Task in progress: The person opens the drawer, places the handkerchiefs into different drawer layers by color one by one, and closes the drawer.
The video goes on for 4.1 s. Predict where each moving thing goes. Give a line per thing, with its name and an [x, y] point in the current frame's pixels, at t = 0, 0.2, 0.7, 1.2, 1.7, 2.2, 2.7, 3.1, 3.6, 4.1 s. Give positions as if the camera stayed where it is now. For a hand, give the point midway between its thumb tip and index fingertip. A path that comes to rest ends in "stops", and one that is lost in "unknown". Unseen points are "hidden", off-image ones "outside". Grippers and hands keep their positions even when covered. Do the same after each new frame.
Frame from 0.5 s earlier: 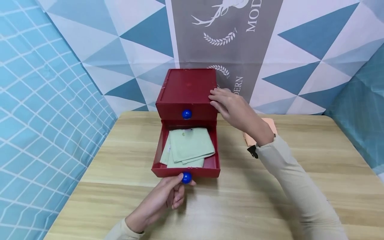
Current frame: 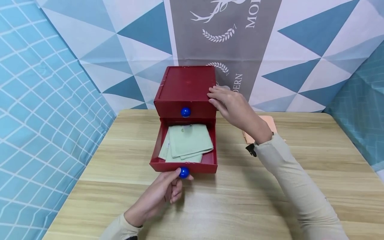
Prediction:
red middle drawer with blue knob: [185, 152] [186, 150] [186, 145] [187, 140] [188, 136] [188, 130] [188, 126] stops
left hand: [183, 175] [184, 172] [184, 164] [186, 157] [186, 149] [186, 136] [186, 128] [188, 143] stops

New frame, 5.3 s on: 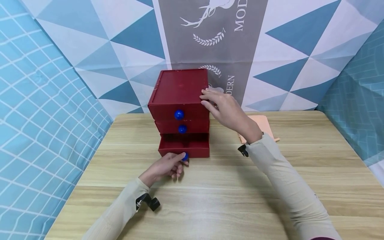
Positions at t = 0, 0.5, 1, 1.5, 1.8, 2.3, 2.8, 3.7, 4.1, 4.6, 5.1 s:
red bottom drawer with blue knob: [184, 146] [184, 150] [184, 156] [183, 162] [181, 164] stops
peach handkerchief: [256, 129] [256, 129] [256, 129] [256, 129] [256, 129] [256, 129] [256, 129] [254, 130] [253, 134] [250, 134] [244, 130]
left hand: [183, 161] [182, 170] [182, 183] [181, 193] [179, 196] [180, 197] stops
right hand: [197, 99] [197, 99] [197, 99] [197, 100] [197, 99] [199, 99] [232, 105] [256, 122] [261, 124] [257, 120] [248, 115]

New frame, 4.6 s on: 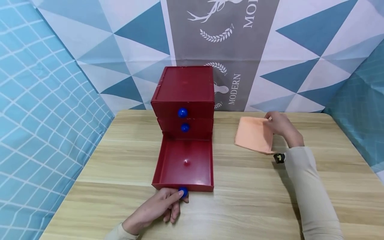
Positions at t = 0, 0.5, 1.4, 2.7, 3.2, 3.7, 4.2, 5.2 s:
peach handkerchief: [255, 135] [249, 131] [235, 141] [184, 161] [186, 157] [190, 154] [190, 154] [187, 156]
right hand: [262, 121] [254, 116] [241, 125] [187, 149] [190, 142] [198, 121] [194, 106] [179, 144]

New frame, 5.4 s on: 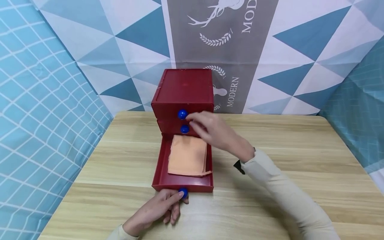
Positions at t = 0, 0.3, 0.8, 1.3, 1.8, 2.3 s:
red bottom drawer with blue knob: [184, 166] [184, 166] [183, 164] [184, 157] [184, 149] [186, 141]
left hand: [182, 201] [183, 202] [182, 197] [182, 181] [182, 164] [184, 151]
right hand: [185, 123] [197, 101] [198, 101] unknown

